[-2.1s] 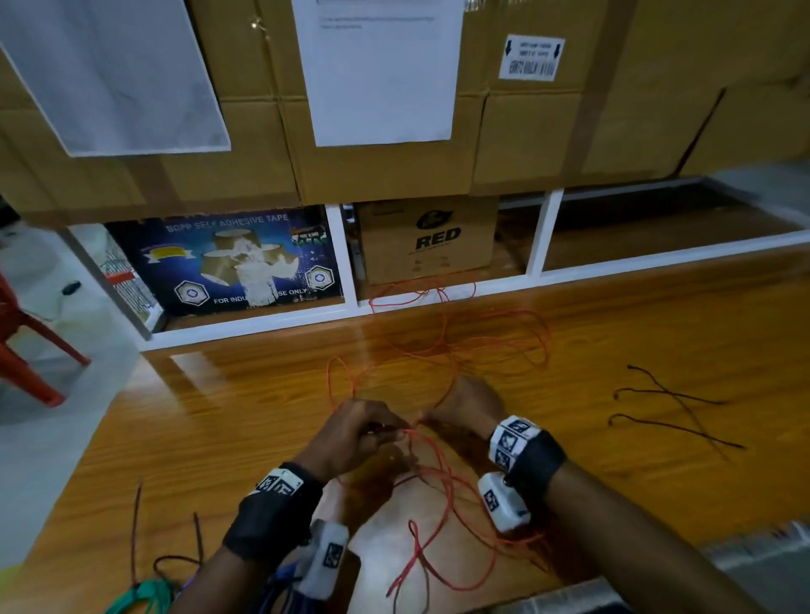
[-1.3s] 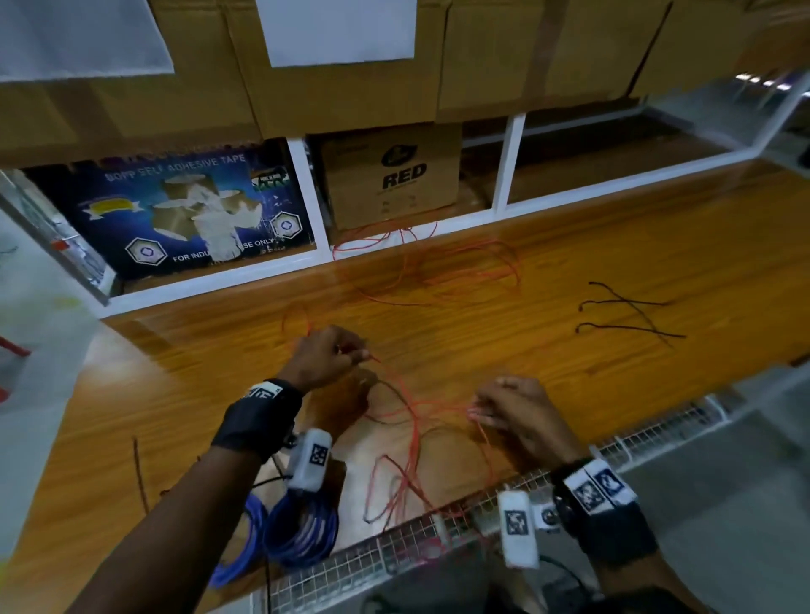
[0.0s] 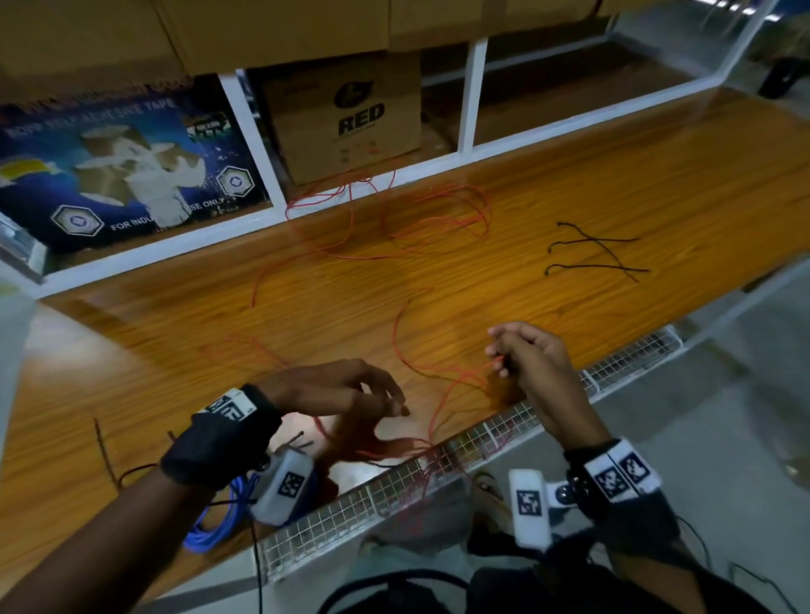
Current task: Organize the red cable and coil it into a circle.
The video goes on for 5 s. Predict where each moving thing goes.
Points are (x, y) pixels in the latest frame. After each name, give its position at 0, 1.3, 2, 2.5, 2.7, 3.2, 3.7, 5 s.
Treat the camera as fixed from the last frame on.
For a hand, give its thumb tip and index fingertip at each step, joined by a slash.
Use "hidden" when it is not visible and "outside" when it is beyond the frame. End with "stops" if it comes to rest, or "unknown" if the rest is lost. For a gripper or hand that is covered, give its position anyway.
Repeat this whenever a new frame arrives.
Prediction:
red cable: (437, 411) (393, 369) (413, 342) (428, 355) (415, 384) (450, 201) (439, 230) (434, 276)
left hand: (397, 410)/(411, 405) (314, 299)/(324, 323) (338, 284)/(339, 289) (366, 194)/(377, 229) (364, 174)/(373, 212) (355, 157)/(386, 155) (335, 151)/(345, 128) (358, 204)/(372, 226)
right hand: (500, 340)/(489, 338) (548, 241)/(519, 235) (497, 194)/(476, 191) (447, 161)/(435, 181) (409, 172)/(395, 188) (410, 149)/(395, 163) (411, 182)/(394, 172) (379, 188)/(384, 193)

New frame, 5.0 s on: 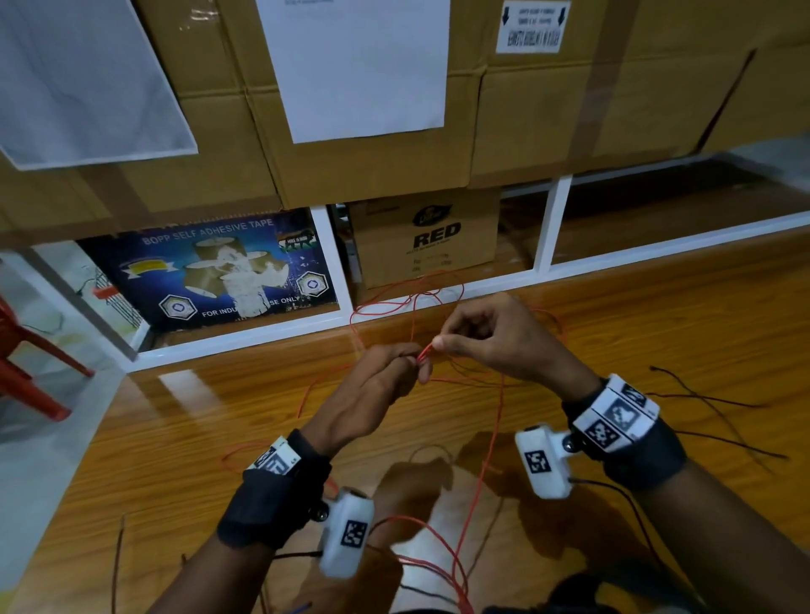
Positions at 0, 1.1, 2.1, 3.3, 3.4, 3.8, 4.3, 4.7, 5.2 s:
red cable: (487, 456) (453, 541) (434, 497) (465, 514) (437, 505) (445, 489) (411, 484) (411, 486) (402, 465)
left hand: (412, 357)/(423, 384) (364, 381)/(370, 392) (338, 433)/(352, 452) (384, 379)/(383, 433) (364, 359)/(364, 413) (323, 367)/(325, 388) (281, 369)/(278, 381) (356, 339)/(369, 367) (317, 309)/(329, 335)
right hand: (436, 341)/(442, 346) (467, 406)/(457, 403) (522, 433)/(515, 425) (493, 526)/(486, 545) (515, 481)/(491, 533) (533, 520)/(520, 514) (568, 594)/(573, 602) (441, 468)/(432, 428) (424, 539)/(371, 554)

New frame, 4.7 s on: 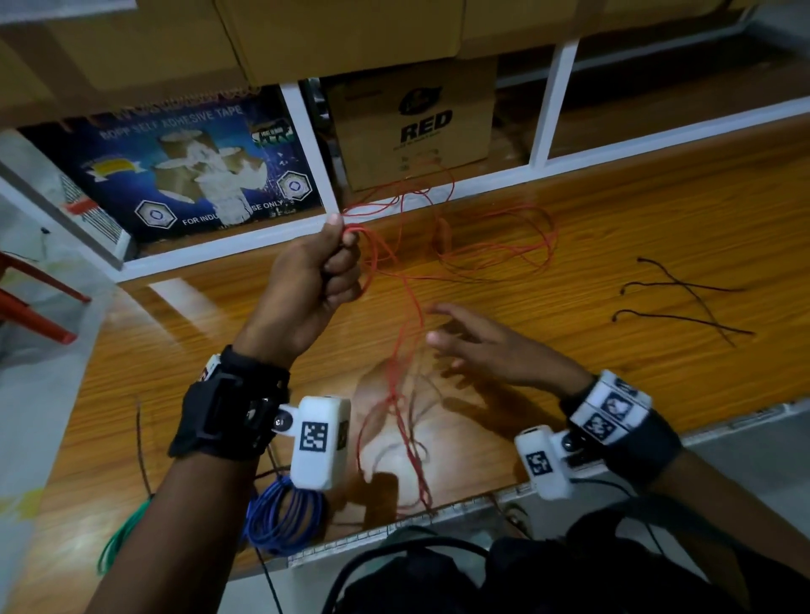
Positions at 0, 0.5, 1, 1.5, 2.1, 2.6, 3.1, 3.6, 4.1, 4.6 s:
red cable: (397, 354) (387, 333) (413, 324) (461, 279) (381, 327) (408, 310) (461, 308) (484, 319) (420, 325) (368, 278)
left hand: (337, 217)/(351, 244) (293, 183)/(307, 209) (318, 224)/(313, 259) (320, 246)/(318, 268) (212, 166)/(203, 177) (292, 136)/(311, 164) (370, 282)/(369, 313) (335, 330)/(336, 352) (262, 259)/(273, 269) (339, 266)/(337, 272)
right hand: (425, 340)/(419, 311) (409, 394)/(362, 409) (475, 380)/(457, 425) (498, 283)/(488, 286) (484, 331)/(477, 344) (402, 392)/(389, 315) (455, 317)/(455, 302) (534, 305)/(520, 281) (499, 357)/(503, 374) (484, 270)/(477, 236)

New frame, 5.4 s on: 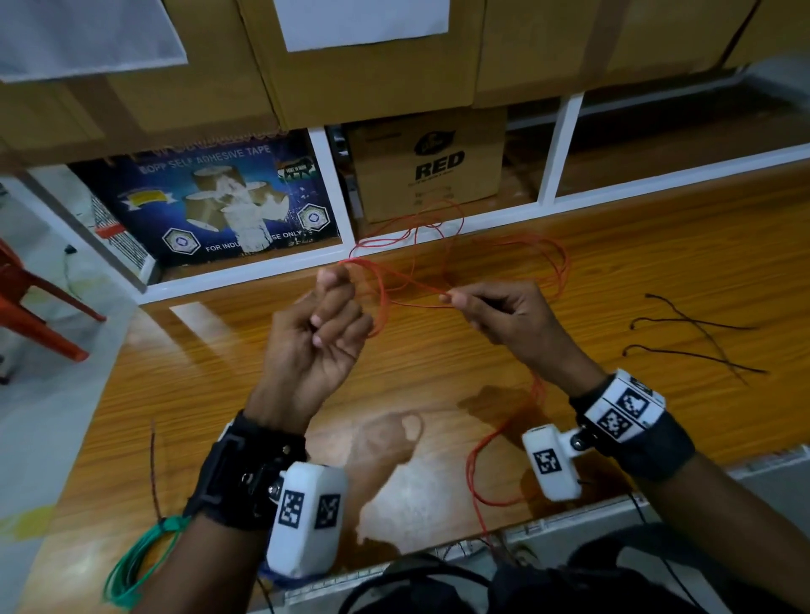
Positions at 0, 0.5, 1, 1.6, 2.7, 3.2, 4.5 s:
red cable: (382, 289) (348, 298) (421, 357) (433, 355) (392, 358) (437, 373) (386, 361)
left hand: (341, 287)/(334, 279) (311, 279)/(316, 282) (392, 331)/(407, 350) (394, 323)/(404, 343) (369, 318)/(391, 328) (411, 347)/(427, 367) (347, 330)/(364, 347)
right hand: (462, 301)/(448, 297) (433, 393)/(435, 398) (420, 314)/(416, 320) (427, 332)/(437, 379) (438, 438)/(429, 442) (448, 343)/(439, 352) (446, 378)/(419, 369)

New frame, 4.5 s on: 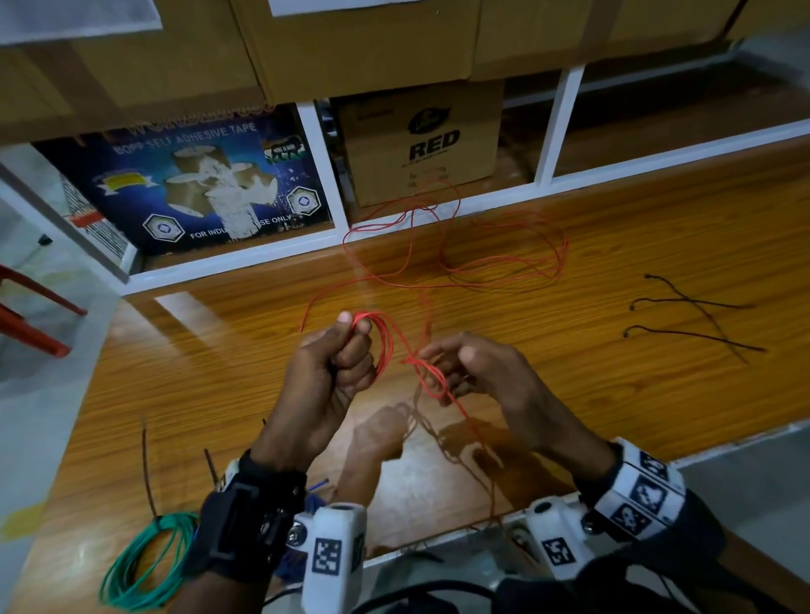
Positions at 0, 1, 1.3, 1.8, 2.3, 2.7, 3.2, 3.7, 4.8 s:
red cable: (390, 348) (429, 380) (431, 394) (403, 385) (405, 354) (417, 361) (384, 332) (382, 332) (332, 326)
left hand: (347, 317)/(367, 334) (378, 349)/(373, 378) (378, 355)/(378, 375) (383, 342)/(384, 365) (363, 328)/(364, 351) (366, 351)/(368, 367) (343, 301)/(355, 324) (343, 295)/(354, 324) (303, 310)/(299, 309)
right hand: (453, 364)/(424, 356) (490, 374)/(503, 375) (491, 338)/(475, 363) (426, 422)/(425, 409) (491, 344)/(483, 352) (518, 310)/(516, 312) (437, 398)/(413, 372) (444, 380)/(428, 367) (484, 397)/(478, 332)

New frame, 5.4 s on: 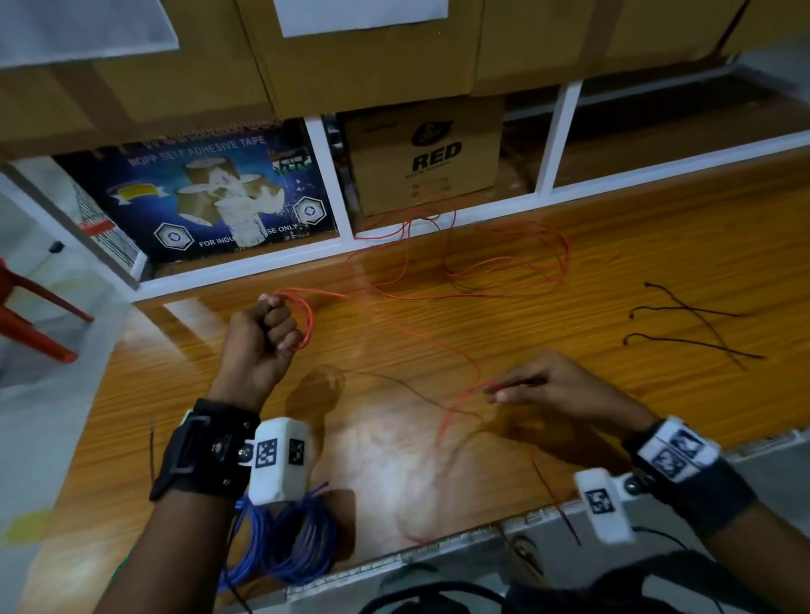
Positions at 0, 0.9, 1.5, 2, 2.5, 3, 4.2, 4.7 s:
red cable: (308, 317) (351, 336) (400, 333) (317, 306) (385, 347) (417, 378) (373, 374) (315, 349)
left hand: (275, 302)/(270, 305) (329, 316)/(332, 325) (368, 302)/(371, 322) (287, 294)/(280, 296) (356, 310)/(380, 333) (394, 343)/(415, 378) (339, 347)/(334, 361) (277, 329)/(264, 347)
right hand: (501, 400)/(491, 389) (529, 309)/(509, 304) (430, 306)/(418, 309) (493, 333)/(480, 328) (390, 414)/(388, 419) (438, 320)/(429, 321) (454, 411)/(448, 419) (474, 438)/(458, 447)

